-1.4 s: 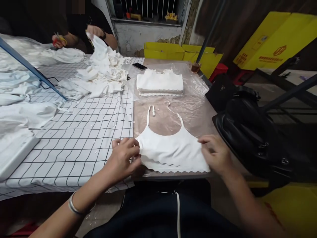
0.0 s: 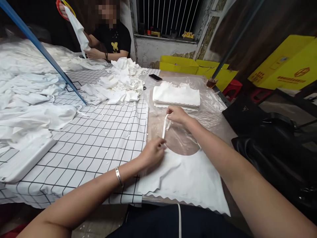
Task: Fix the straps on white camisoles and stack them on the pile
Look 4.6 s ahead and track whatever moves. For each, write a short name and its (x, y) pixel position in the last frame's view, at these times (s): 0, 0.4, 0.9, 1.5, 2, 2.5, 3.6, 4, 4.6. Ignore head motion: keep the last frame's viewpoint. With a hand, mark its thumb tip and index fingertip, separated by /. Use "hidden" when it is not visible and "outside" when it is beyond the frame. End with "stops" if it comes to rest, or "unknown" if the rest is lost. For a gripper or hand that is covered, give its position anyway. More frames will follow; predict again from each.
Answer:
white camisole: (183, 175) (183, 181) (180, 182) (180, 179) (181, 186) (183, 178) (180, 181) stops
left hand: (164, 146)/(167, 144) (165, 137)/(169, 137) (165, 138)/(166, 137) (164, 135)/(165, 136) (157, 138)/(161, 130) (164, 160)/(160, 156) (165, 155)/(164, 159) (174, 195)/(170, 182) (173, 198)/(171, 190)
right hand: (169, 117)/(166, 116) (175, 159)/(174, 156) (162, 153)/(165, 156) (175, 181)/(173, 182) (181, 176)/(179, 169) (176, 143)/(180, 140) (163, 155)/(167, 152) (165, 139)/(165, 135) (159, 126)/(162, 128)

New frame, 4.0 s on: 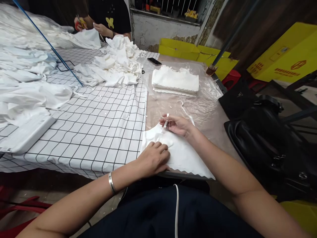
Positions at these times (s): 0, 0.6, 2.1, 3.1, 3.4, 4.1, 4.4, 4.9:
white camisole: (176, 153) (176, 153) (179, 156) (179, 157) (180, 156) (177, 159) stops
left hand: (170, 166)/(167, 156) (170, 167)/(168, 162) (205, 137)/(209, 141) (202, 124)/(204, 125) (193, 136)/(188, 137) (187, 148)/(185, 146) (190, 146)/(186, 148) (188, 146)/(185, 149)
right hand: (164, 119)/(164, 116) (158, 109)/(161, 110) (211, 158)/(209, 158) (206, 160)/(201, 158) (209, 139)/(207, 143) (195, 140)/(195, 137) (191, 141)/(191, 141) (189, 142)/(189, 142)

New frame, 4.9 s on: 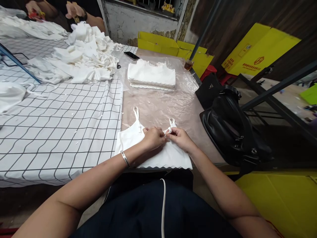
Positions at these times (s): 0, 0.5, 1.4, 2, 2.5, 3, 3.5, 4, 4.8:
white camisole: (156, 154) (156, 151) (152, 145) (159, 146) (162, 153) (153, 42) (153, 70) (154, 74) (153, 71)
left hand: (166, 139)/(164, 142) (166, 141)/(165, 138) (171, 180)/(179, 163) (132, 148)/(127, 149) (122, 142)/(112, 141) (111, 35)/(115, 24) (136, 74)/(134, 70) (134, 69)/(132, 64) (146, 72)/(145, 67)
right hand: (165, 135)/(166, 135) (169, 137)/(171, 135) (164, 114)/(167, 113) (184, 129)/(193, 132) (200, 139)/(206, 142) (200, 39)/(206, 40) (173, 79)/(175, 78) (170, 73)/(174, 70) (162, 74)/(165, 72)

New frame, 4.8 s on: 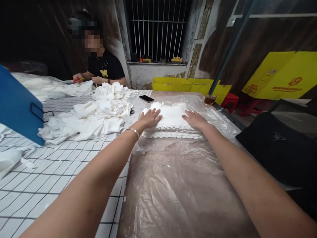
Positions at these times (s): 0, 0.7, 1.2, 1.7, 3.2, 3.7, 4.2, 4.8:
white camisole: hidden (101, 129) (90, 123) (18, 123) outside outside outside outside
left hand: (162, 117)/(160, 111) (93, 129)/(91, 131) (83, 130)/(87, 130) outside/(6, 57) (160, 187)/(162, 181) outside (171, 209)/(172, 206) (164, 199)/(162, 196)
right hand: (182, 117)/(185, 113) (194, 132)/(195, 115) unknown

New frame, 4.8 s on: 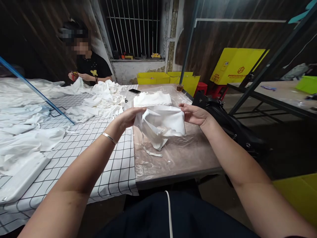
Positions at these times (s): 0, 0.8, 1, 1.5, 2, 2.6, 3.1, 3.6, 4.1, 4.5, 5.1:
white camisole: (160, 124) (158, 105) (171, 106) (158, 117) (156, 107) (161, 111) (162, 105) (158, 120) (165, 128) (166, 144) (175, 151)
left hand: (147, 110)/(147, 112) (136, 92)/(141, 92) (145, 90)/(143, 81) (151, 87)/(151, 85) (131, 94)/(121, 90) (127, 104)/(125, 99) (117, 98)/(113, 103) (132, 110)/(131, 111) (143, 138)/(145, 122) (149, 152)/(150, 138) (156, 160)/(157, 150)
right hand: (179, 110)/(180, 106) (166, 81)/(167, 84) (163, 78)/(165, 81) (175, 126)/(173, 123) (191, 99)/(193, 98) (201, 104)/(205, 101) (213, 81)/(212, 85) (193, 119)/(202, 120) (188, 115)/(192, 122) (180, 138)/(182, 141) (182, 130)/(188, 138)

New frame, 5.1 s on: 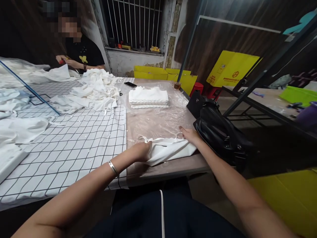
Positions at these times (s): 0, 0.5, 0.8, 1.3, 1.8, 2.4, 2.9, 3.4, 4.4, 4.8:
white camisole: (168, 149) (164, 151) (161, 151) (168, 156) (163, 158) (163, 119) (161, 143) (163, 139) (164, 143) (163, 142)
left hand: (148, 158)/(150, 147) (149, 161)/(150, 146) (145, 159)/(148, 143) (149, 164)/(151, 152) (149, 170)/(150, 151) (136, 112)/(138, 113) (143, 149)/(143, 146) (155, 139)/(154, 141) (154, 143)/(154, 145) (145, 158)/(139, 158)
right hand: (177, 128)/(181, 137) (170, 134)/(170, 137) (179, 153)/(179, 154) (179, 142)/(181, 141) (177, 153)/(176, 156) (200, 112)/(197, 109) (169, 131)/(174, 136) (174, 121)/(179, 126) (192, 116)/(191, 125) (182, 147)/(184, 139)

